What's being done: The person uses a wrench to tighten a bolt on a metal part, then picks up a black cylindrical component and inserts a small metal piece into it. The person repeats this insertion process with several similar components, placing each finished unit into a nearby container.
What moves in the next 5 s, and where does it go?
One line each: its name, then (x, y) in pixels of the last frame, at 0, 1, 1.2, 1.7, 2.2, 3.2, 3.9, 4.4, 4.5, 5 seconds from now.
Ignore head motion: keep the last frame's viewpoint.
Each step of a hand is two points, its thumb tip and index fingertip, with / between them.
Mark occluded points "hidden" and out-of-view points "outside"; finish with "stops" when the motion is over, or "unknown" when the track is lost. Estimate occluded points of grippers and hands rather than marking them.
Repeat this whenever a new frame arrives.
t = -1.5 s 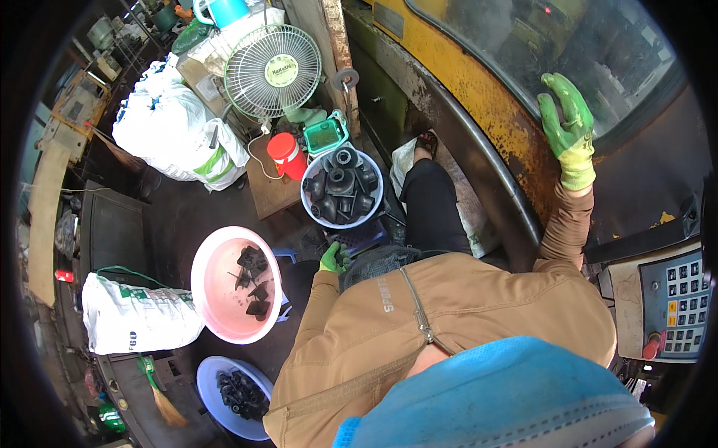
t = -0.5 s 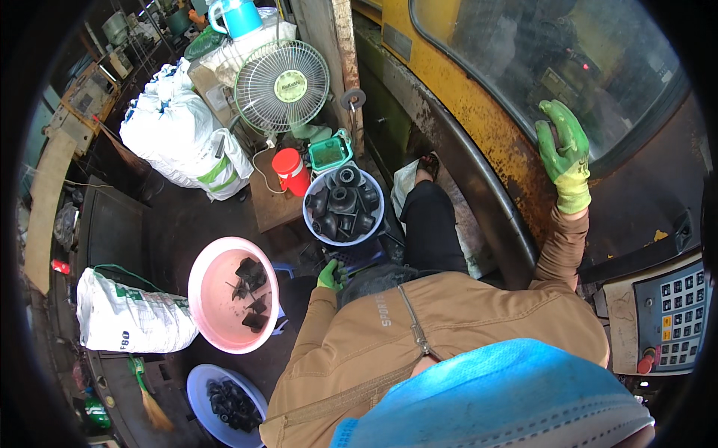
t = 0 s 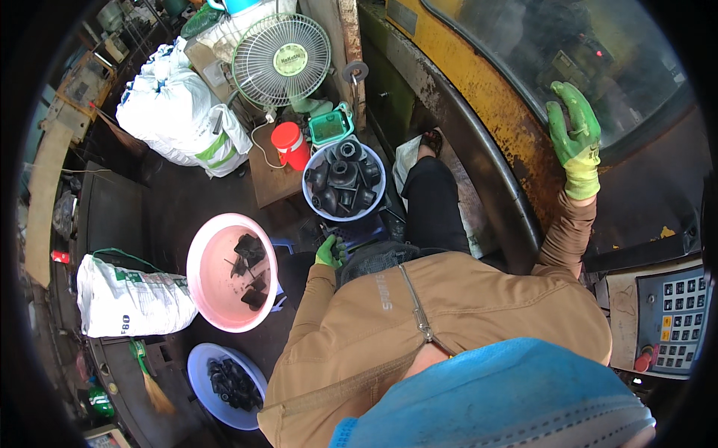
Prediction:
black rubber boot with square flange: hidden hidden (327, 177) (358, 171) (368, 194) (388, 222) (390, 188) (386, 206) (386, 214) (386, 179)
left hand: (330, 234)/(338, 238) (364, 193)/(355, 185) (350, 178)/(333, 161) (362, 177)/(353, 155) (385, 200)/(361, 169) (399, 238)/(400, 206) (407, 204)/(377, 169) (398, 226)/(394, 186) (397, 234)/(399, 194) (379, 208)/(373, 159)
right hand: (554, 106)/(556, 88) (397, 174)/(387, 176) (386, 180)/(380, 185) (380, 169)/(377, 174) (374, 210)/(366, 193) (390, 243)/(370, 213) (378, 206)/(374, 176) (384, 240)/(366, 206) (389, 240)/(367, 209) (378, 207)/(368, 175)

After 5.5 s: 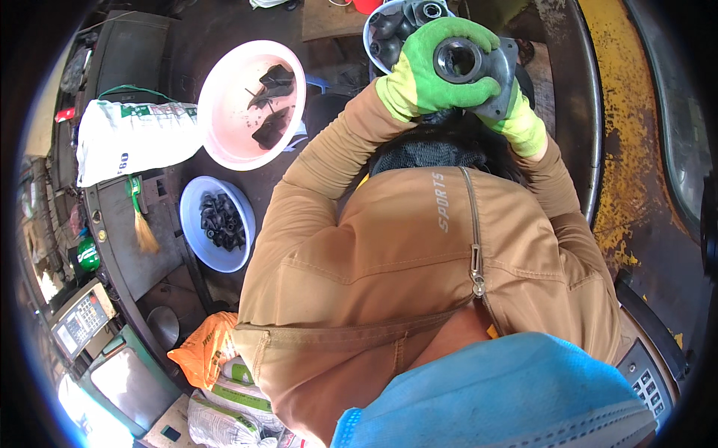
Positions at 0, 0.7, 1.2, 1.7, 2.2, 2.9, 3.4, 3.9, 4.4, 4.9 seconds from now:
black rubber boot with square flange: (473, 69) (474, 64) (478, 80) (466, 116) (484, 65) (475, 114) (478, 49) (481, 121) (453, 53) (411, 61)
small green-handled trimming tool: hidden hidden hidden hidden hidden hidden hidden hidden (484, 99) (459, 56)
left hand: (490, 90)/(487, 47) (490, 90)/(494, 50) (489, 105)/(497, 66) (451, 142)/(489, 118) (502, 89)/(488, 42) (471, 146)/(507, 112) (500, 76)/(482, 30) (472, 154)/(506, 116) (468, 61)/outside (397, 21)/(422, 21)
right hand: (448, 100)/(450, 56) (466, 74)/(460, 42) (451, 121)/(447, 73) (456, 122)/(441, 77) (451, 75)/(455, 46) (462, 124)/(445, 89) (465, 65)/(475, 34) (466, 128)/(455, 91) (487, 43)/(463, 35) (475, 70)/(462, 48)

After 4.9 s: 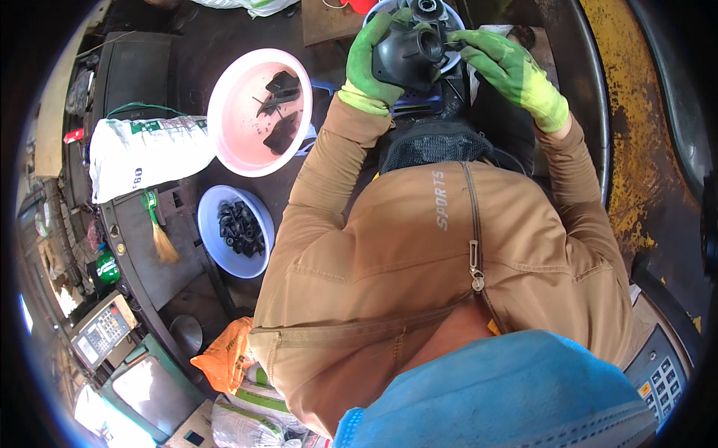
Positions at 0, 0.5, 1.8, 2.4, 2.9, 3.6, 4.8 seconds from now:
black rubber boot with square flange: (408, 56) (411, 59) (414, 22) (416, 46) (408, 45) (403, 24) (302, 217)
small green-handled trimming tool: (455, 46) (446, 51) (487, 99) hidden hidden hidden hidden
left hand: (390, 18)/(415, 15) (393, 33)/(421, 10) (431, 48)/outside (373, 13)/(427, 10) (367, 18)/(407, 1) (413, 44)/outside (300, 213)/(292, 212)
right hand: (473, 58)/(457, 37) (466, 62)/(449, 45) (462, 29)/(444, 44) (461, 22)/(442, 1) (459, 47)/(452, 29) (447, 47)/(426, 53) (475, 44)/(467, 50)

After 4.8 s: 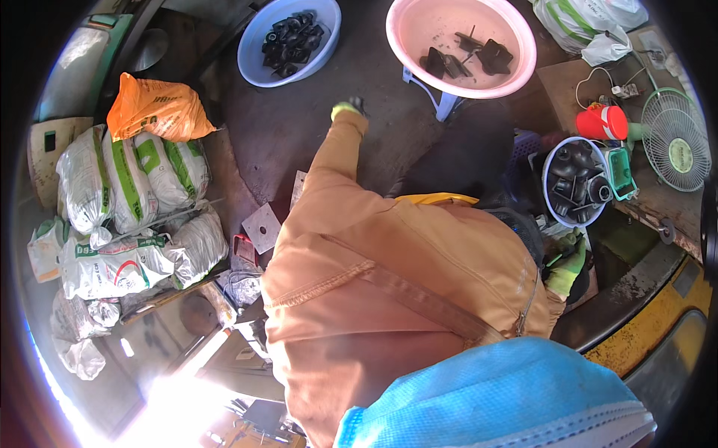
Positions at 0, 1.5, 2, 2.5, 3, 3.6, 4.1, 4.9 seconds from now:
black rubber boot with square flange: hidden (590, 226) (599, 255) (608, 253) (602, 276) (571, 279) (603, 270) (583, 282)
small green-handled trimming tool: hidden (556, 259) (570, 277) hidden hidden hidden hidden hidden
left hand: (362, 103)/(356, 93) (576, 225)/(598, 206) (595, 268)/(625, 244) (596, 268)/(625, 255) (593, 294)/(618, 274) (560, 280)/(576, 298) (596, 283)/(618, 267) (572, 287)/(588, 297)
right hand: (583, 236)/(576, 230) (588, 251)/(586, 233) (604, 275)/(611, 255) (587, 258)/(589, 242) (578, 251)/(597, 248) (565, 248)/(571, 228) (586, 245)/(607, 243) (576, 269)/(583, 244)

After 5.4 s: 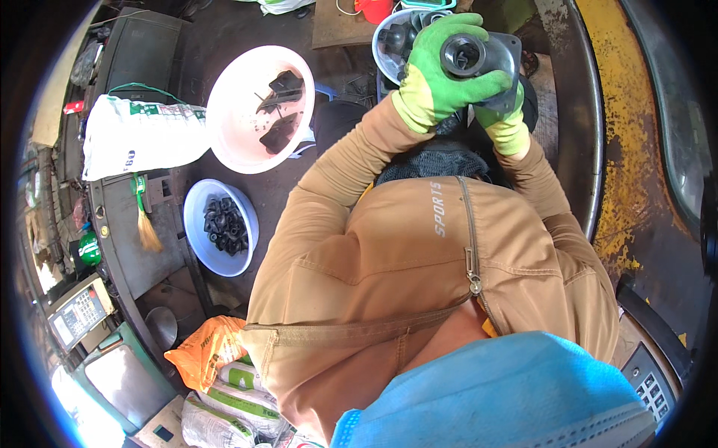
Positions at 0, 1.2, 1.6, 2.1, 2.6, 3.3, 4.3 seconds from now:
black rubber boot with square flange: (478, 65) (454, 59) (417, 75) (420, 79) (409, 55) (412, 44) (420, 61)
small green-handled trimming tool: hidden (484, 106) (463, 64) (456, 72) (470, 85) (492, 108) hidden
left hand: (503, 93)/(487, 31) (394, 32)/(422, 0) (387, 34)/(435, 41) (406, 39)/(435, 35) (393, 43)/(407, 9) (422, 79)/(391, 6) (402, 50)/(428, 30)
right hand: (461, 79)/(467, 49) (483, 64)/(460, 48) (478, 66)/(464, 47) (470, 81)/(455, 59) (447, 82)/(434, 64) (478, 48)/(452, 56) (465, 66)/(455, 46)

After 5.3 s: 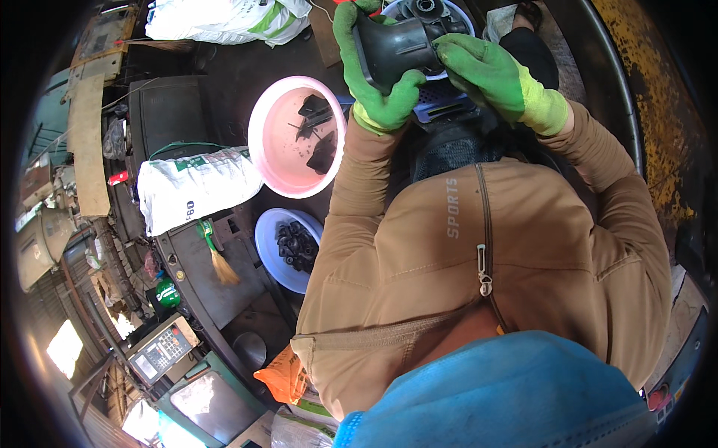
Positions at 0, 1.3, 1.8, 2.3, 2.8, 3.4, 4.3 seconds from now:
black rubber boot with square flange: (395, 50) (361, 214) hidden hidden hidden hidden hidden
black rubber boot with square flange: hidden hidden hidden (400, 34) (399, 36) (417, 47) (467, 92)
small green-handled trimming tool: hidden (500, 72) (504, 72) (497, 70) (481, 70) (479, 78) hidden
left hand: (424, 73)/(367, 6) (361, 217)/(357, 214) (281, 197)/(274, 200) (399, 37)/(379, 36) (399, 51)/(386, 36) (434, 49)/(406, 21) (469, 117)/(480, 78)
right hand: (442, 48)/(427, 56) (466, 38)/(462, 49) (482, 45)/(473, 45) (492, 42)/(478, 44) (468, 49)/(461, 50) (459, 33)/(442, 41) (463, 125)/(436, 93)

